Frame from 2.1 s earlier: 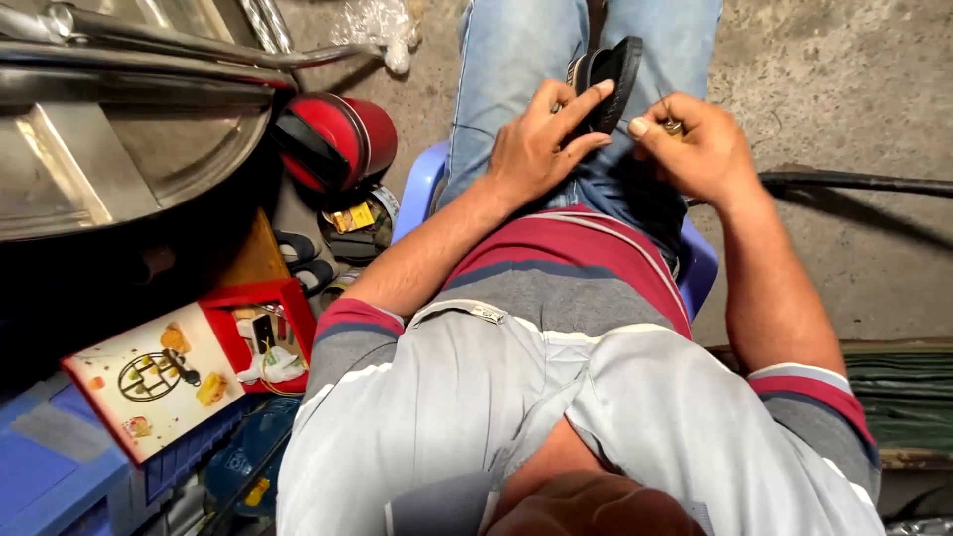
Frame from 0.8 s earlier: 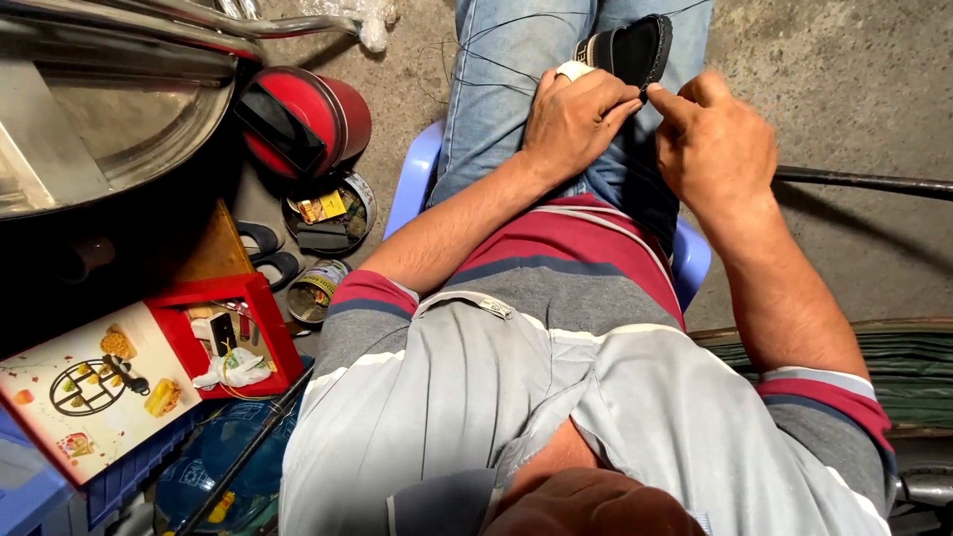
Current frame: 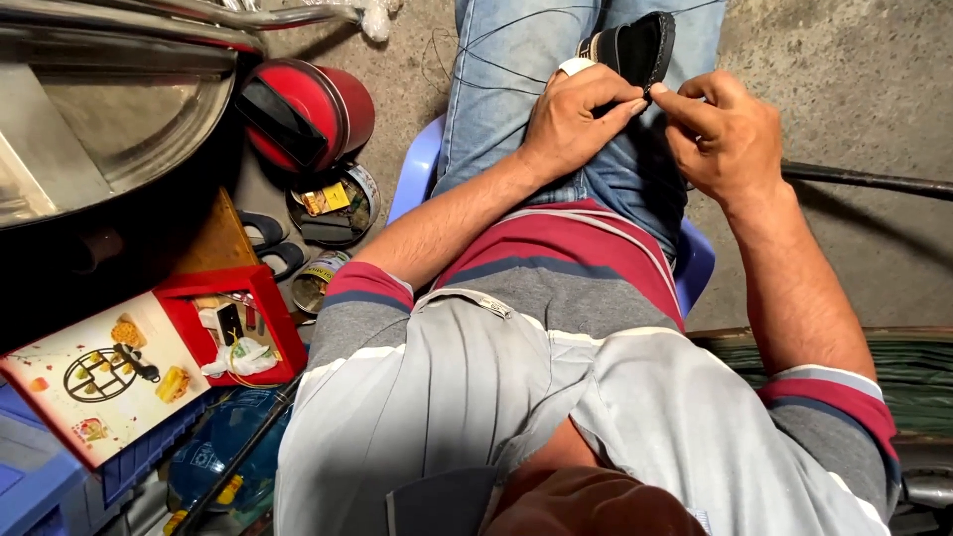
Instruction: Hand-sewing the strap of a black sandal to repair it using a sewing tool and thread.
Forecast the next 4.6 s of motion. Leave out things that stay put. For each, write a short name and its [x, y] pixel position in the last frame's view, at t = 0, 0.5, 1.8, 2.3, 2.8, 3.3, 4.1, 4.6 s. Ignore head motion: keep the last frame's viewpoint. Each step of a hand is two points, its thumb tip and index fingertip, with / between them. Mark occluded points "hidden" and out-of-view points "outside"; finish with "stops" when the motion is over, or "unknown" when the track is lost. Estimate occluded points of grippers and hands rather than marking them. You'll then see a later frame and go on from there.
black sandal: [633, 52] [634, 81] [637, 72] [624, 91] [625, 82] [629, 85] [613, 93] [632, 67]
brass-handled sewing awl: [655, 95] [648, 98] [711, 94] [705, 103] [700, 111] [695, 118] [650, 103] [649, 101]
black sewing thread: [499, 65] [511, 30] [663, 99] [732, 92] [538, 73] [646, 114] [524, 84] [500, 45]
left hand: [640, 108]/[640, 106] [595, 117]/[595, 120] [617, 118]/[656, 52] [607, 74]/[600, 96] [597, 134]/[604, 143] [626, 112]/[638, 85] outside [633, 116]/[629, 104]
right hand: [679, 117]/[656, 92] [665, 113]/[656, 101] [684, 108]/[679, 119] [873, 56]/[888, 106] [687, 116]/[695, 80] [664, 114]/[655, 111] [666, 131]/[655, 103] [681, 127]/[656, 98]

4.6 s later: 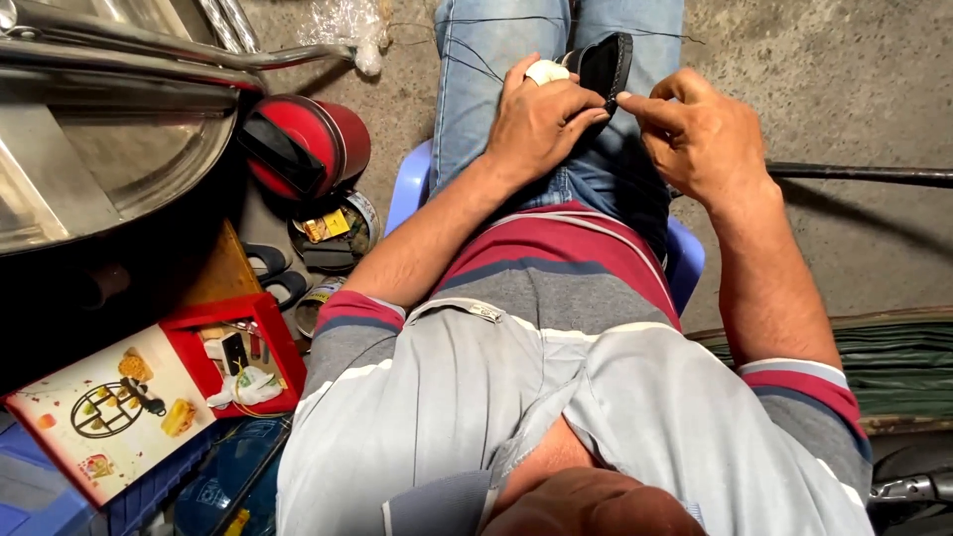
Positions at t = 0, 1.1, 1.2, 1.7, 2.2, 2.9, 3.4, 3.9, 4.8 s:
black sandal: [600, 71] [612, 80] [615, 62] [617, 70] [605, 74] [596, 84] [592, 99] [590, 83] [606, 81]
brass-handled sewing awl: [619, 101] [629, 95] [634, 96] [655, 100] [677, 103] [672, 94] [697, 99] [718, 102] [669, 105]
black sewing thread: [476, 60] [490, 25] [484, 67] [478, 79] [474, 74] [472, 80] [654, 71] [631, 109] [622, 105]
left hand: [606, 116]/[601, 105] [595, 112]/[592, 113] [619, 104]/[628, 103] [609, 108]/[648, 79] [595, 124]/[633, 71] [585, 133]/[615, 56] [584, 88]/[591, 76] [577, 122]/[585, 109] [597, 109]/[614, 89]
right hand: [651, 123]/[625, 97] [648, 115]/[635, 95] [650, 115]/[633, 101] [665, 141]/[649, 108] [643, 102]/[648, 106] [644, 102]/[634, 106] [736, 65]/[746, 71] [710, 88]/[717, 47] [636, 113]/[639, 115]

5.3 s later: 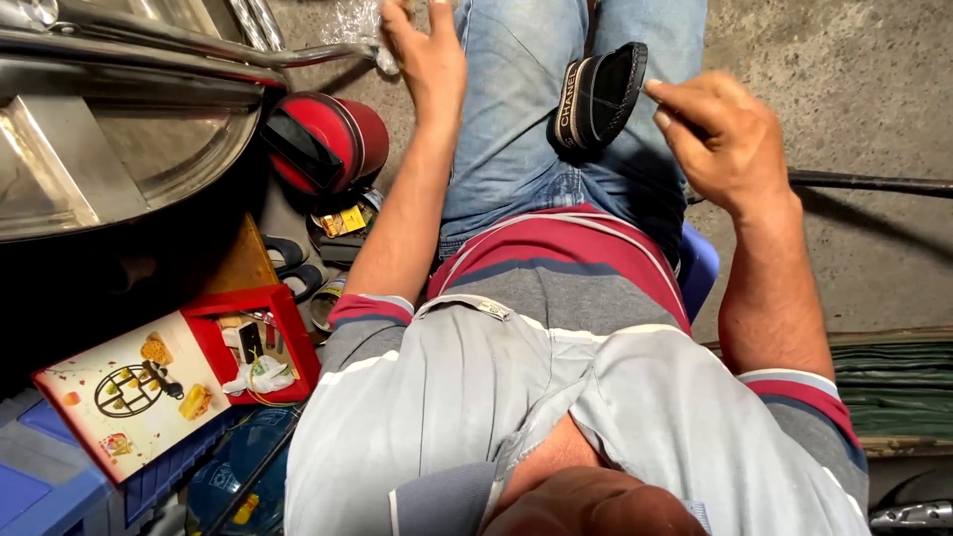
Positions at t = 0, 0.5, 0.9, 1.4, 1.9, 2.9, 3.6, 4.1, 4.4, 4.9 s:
black sandal: [599, 101] [613, 83] [629, 73] [625, 74] [625, 67] [628, 88] [618, 97] [612, 98] [610, 103] [607, 107]
brass-handled sewing awl: [649, 89] [629, 111] [653, 106] [654, 106] [650, 94] [665, 107] [689, 114] [680, 118] [674, 121] [667, 124]
black sewing thread: [521, 74] [488, 58] [501, 67] [499, 68] [503, 66] [502, 68] [645, 107] [611, 108] [669, 105] [613, 114]
left hand: [447, 3]/[430, 1] [618, 120]/[611, 114] [640, 117]/[640, 112] [642, 113]/[641, 116] [639, 113]/[636, 114] [627, 114]/[665, 90] [607, 136]/[630, 53] [597, 94]/[615, 58] [580, 97]/[603, 83] [584, 127]/[588, 116]
right hand: [659, 117]/[648, 91] [661, 131]/[637, 107] [681, 128]/[659, 100] [684, 118]/[660, 101] [665, 105]/[658, 98] [698, 139]/[674, 108] [662, 104]/[662, 131] [631, 110]/[634, 107] unknown

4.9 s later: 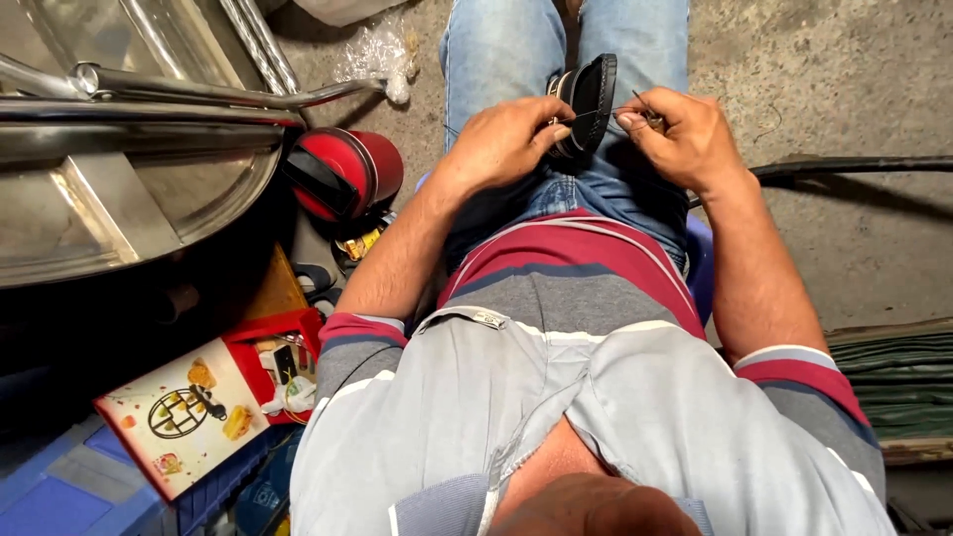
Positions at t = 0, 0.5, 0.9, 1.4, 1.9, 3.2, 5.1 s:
black sandal: [587, 107] [591, 104] [591, 108] [576, 111] [598, 77] [605, 77] [591, 97]
brass-handled sewing awl: [652, 118] [660, 110] [670, 116] [633, 108] [624, 98] hidden hidden
black sewing thread: [596, 113] [618, 104] [623, 116] [502, 92] [475, 65] [481, 62] [648, 107]
left hand: [565, 128]/[570, 118] [575, 123]/[586, 82] [591, 113]/[604, 81] [425, 34]/[387, 4] [610, 115]/[610, 108] [614, 100]/[627, 93] [576, 125]/[592, 122]
right hand: [630, 118]/[627, 113] [638, 112]/[626, 106] [640, 116]/[647, 119] [649, 121]/[631, 98] [650, 121]/[632, 93] [648, 106]/[636, 94] outside

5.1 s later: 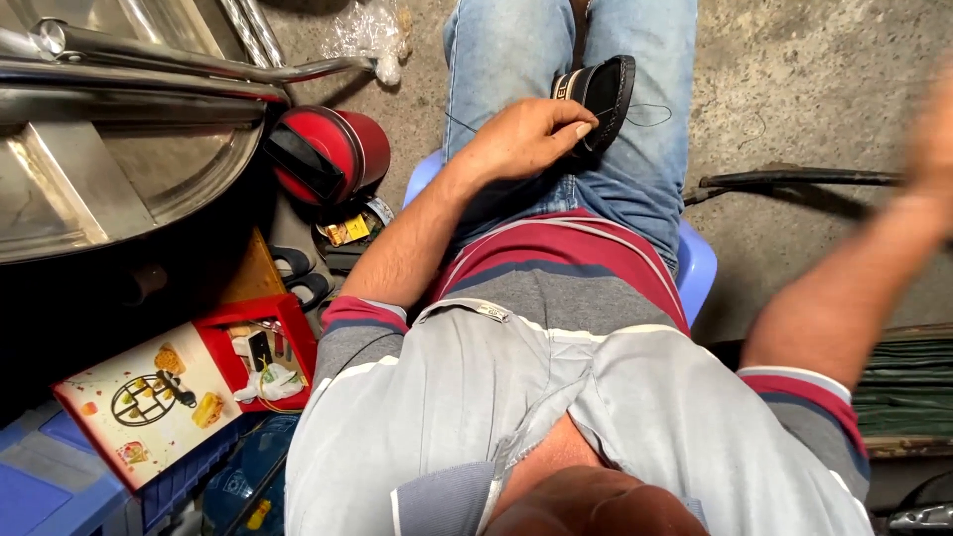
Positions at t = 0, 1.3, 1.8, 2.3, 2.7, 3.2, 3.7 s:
black sandal: [599, 101] [586, 111] [608, 88] [624, 78] [616, 77] [602, 116] [620, 111]
brass-handled sewing awl: hidden [669, 65] [624, 106] [652, 101] [642, 101] [631, 103] hidden
black sewing thread: [649, 113] [512, 50] [488, 53] [496, 66] [495, 67] [491, 54] [492, 72]
left hand: [582, 128]/[596, 126] [457, 4]/[453, 6] [612, 122]/[605, 107] [642, 113]/[637, 114] [634, 114]/[630, 119] [610, 105]/[610, 113] [617, 120]/[661, 92]
right hand: [946, 89]/[943, 54] [675, 101]/[666, 67] [662, 123]/[631, 104] [670, 116]/[654, 97] [674, 111]/[648, 96] [662, 119]/[643, 100] [673, 144]/[650, 108]

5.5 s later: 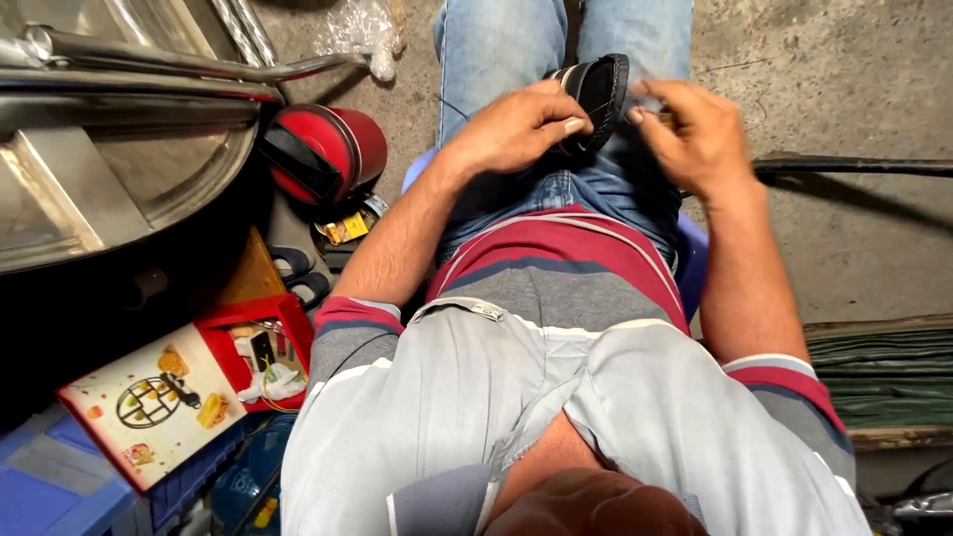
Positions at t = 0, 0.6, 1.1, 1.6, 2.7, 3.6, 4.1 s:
black sandal: [593, 101] [598, 107] [577, 116] [599, 91] [613, 81] [619, 111] [591, 114]
brass-handled sewing awl: [660, 110] [667, 116] [642, 106] [624, 107] [643, 98] [637, 101] [630, 116]
black sewing thread: [610, 107] [610, 107] [501, 72] [473, 68] [484, 69] [475, 105] [470, 83]
left hand: [578, 127]/[591, 131] [593, 119]/[611, 93] [392, 2]/outside [612, 122]/[612, 115] [631, 117]/[631, 120] [601, 110]/[635, 89] [578, 114]/[583, 84]
right hand: [645, 114]/[647, 83] [636, 116]/[637, 119] [661, 121]/[640, 94] [665, 122]/[633, 100] [669, 107]/[649, 95] [659, 127]/[645, 103] [658, 130]/[638, 112]

